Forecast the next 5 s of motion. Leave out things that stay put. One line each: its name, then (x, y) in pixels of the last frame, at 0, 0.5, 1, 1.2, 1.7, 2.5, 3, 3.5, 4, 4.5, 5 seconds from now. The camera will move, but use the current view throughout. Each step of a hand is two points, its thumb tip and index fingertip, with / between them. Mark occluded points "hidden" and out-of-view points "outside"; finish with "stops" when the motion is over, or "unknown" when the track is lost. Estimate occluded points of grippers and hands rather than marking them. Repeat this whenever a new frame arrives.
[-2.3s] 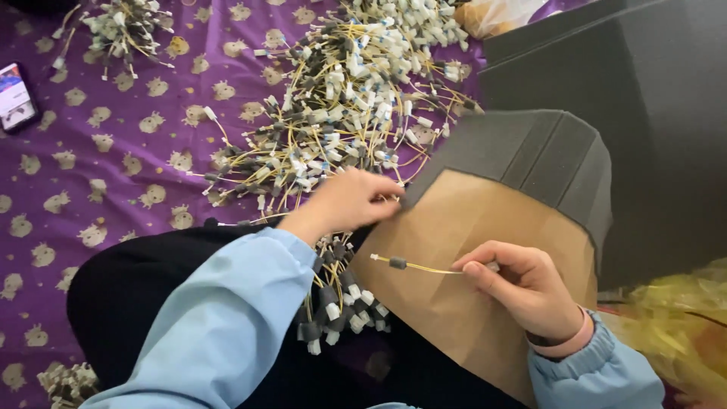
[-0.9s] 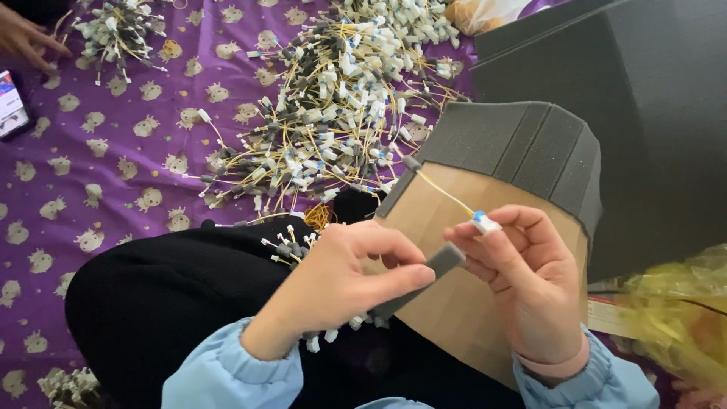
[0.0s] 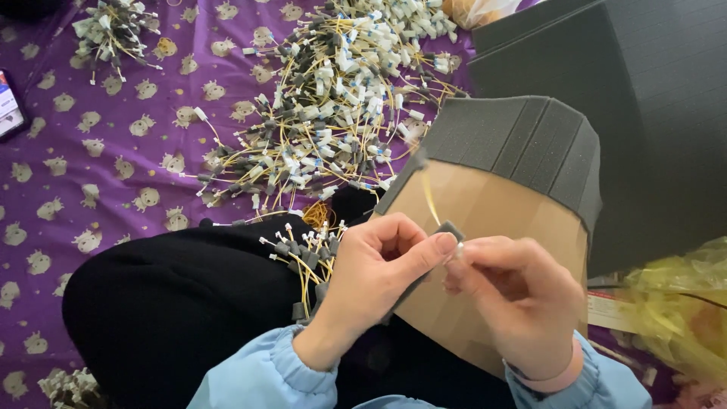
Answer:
yellow wire with white connectors: (432, 207) (419, 211) (393, 268) (388, 272) (401, 273) (406, 273) (404, 275) (401, 274) (415, 282) hidden hidden
gray foam strip: (418, 276) (440, 248) (415, 250) (413, 246) (422, 247) (442, 271) (439, 265) (447, 276) (447, 282) (442, 280) (325, 301)
left hand: (444, 245)/(428, 267) (437, 264)/(433, 241) (419, 236)/(388, 247) (415, 239)/(410, 241) (426, 243)/(424, 242) (431, 295)/(452, 270) (434, 301)/(445, 276) (436, 278)/(450, 267) (445, 309)/(460, 269) (431, 292)/(432, 279) (311, 304)/(328, 290)
right hand: (458, 277)/(470, 256) (475, 277)/(488, 263) (442, 308)/(436, 300) (443, 308)/(441, 290) (448, 311)/(445, 290) (463, 301)/(464, 270) (465, 303)/(466, 277) (470, 293)/(473, 272) (474, 292)/(474, 273) (463, 281)/(453, 271) (464, 273)/(449, 234)

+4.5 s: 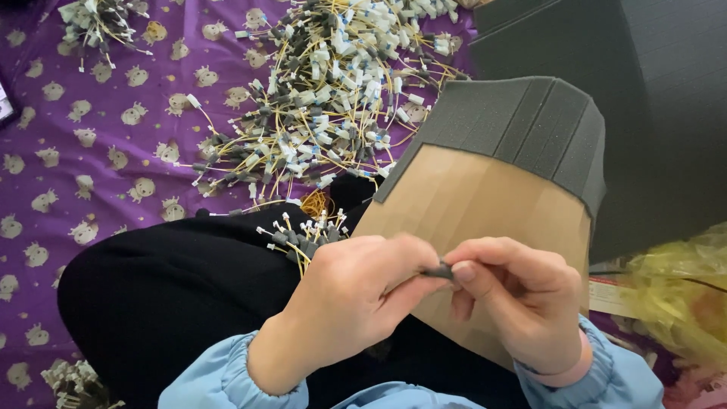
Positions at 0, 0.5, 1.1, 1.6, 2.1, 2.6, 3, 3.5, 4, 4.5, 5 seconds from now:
gray foam strip: (440, 270) (321, 293) hidden hidden hidden hidden hidden hidden hidden hidden hidden
yellow wire with white connectors: hidden hidden hidden (410, 169) (430, 175) (507, 142) (512, 138) (511, 134) (446, 157) (425, 189) (398, 197)
gray foam strip: (395, 175) (395, 175) (395, 175) (395, 175) (395, 175) (395, 175) (408, 187) (400, 213) (382, 277) (400, 239) (379, 276)
yellow wire with gray sleeve: hidden hidden hidden (413, 108) (414, 195) hidden hidden hidden hidden hidden hidden
left hand: (429, 284)/(429, 270) (307, 296)/(324, 282) (321, 127)/(324, 131) (414, 172)/(423, 162) (427, 189)/(433, 169) (363, 181)/(359, 125) (386, 214)/(399, 194) (294, 141)/(298, 139) (404, 245)/(432, 188) (420, 238)/(403, 182) (412, 241)/(388, 161)
right hand: (462, 271)/(452, 261) (463, 263)/(448, 222) (473, 245)/(455, 225) (441, 244)/(435, 178) (446, 226)/(424, 228) (497, 197)/(477, 195) (497, 194)/(481, 189) (494, 190)/(485, 173) (507, 193)/(498, 170) (496, 204)/(482, 177) (465, 227)/(454, 200)

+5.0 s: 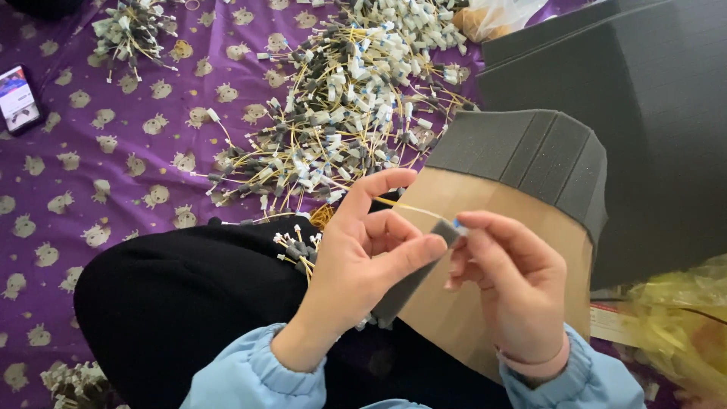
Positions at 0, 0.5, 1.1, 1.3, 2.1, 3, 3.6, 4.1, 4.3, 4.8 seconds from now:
yellow wire with white connectors: (416, 210) (410, 211) (410, 209) (413, 206) (394, 218) (390, 268) (401, 263) (409, 263) (412, 263) (401, 266)
gray foam strip: (411, 277) (413, 279) (414, 276) (413, 268) (436, 240) (431, 234) (447, 234) (441, 243) (432, 229) (449, 251)
left hand: (431, 251)/(410, 177) (437, 245)/(412, 181) (436, 245)/(412, 182) (433, 244)/(408, 182) (441, 260)/(417, 175) (420, 239)/(424, 237) (438, 296)/(449, 219) (428, 266)/(442, 249) (424, 243)/(432, 243) (443, 300)/(448, 256)
right hand: (479, 242)/(469, 216) (449, 268)/(469, 239) (448, 271)/(465, 246) (454, 272)/(460, 242) (475, 258)/(482, 247) (446, 295)/(441, 279) (473, 269)/(472, 252) (457, 294)/(458, 270) (455, 293)/(457, 266) (469, 283)/(473, 258)

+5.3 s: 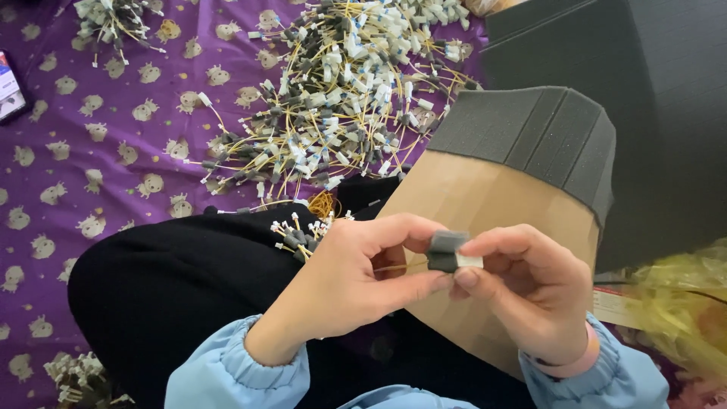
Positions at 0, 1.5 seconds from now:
gray foam strip: (444, 252) (442, 272)
left hand: (436, 289)/(449, 250) (437, 295)/(438, 266)

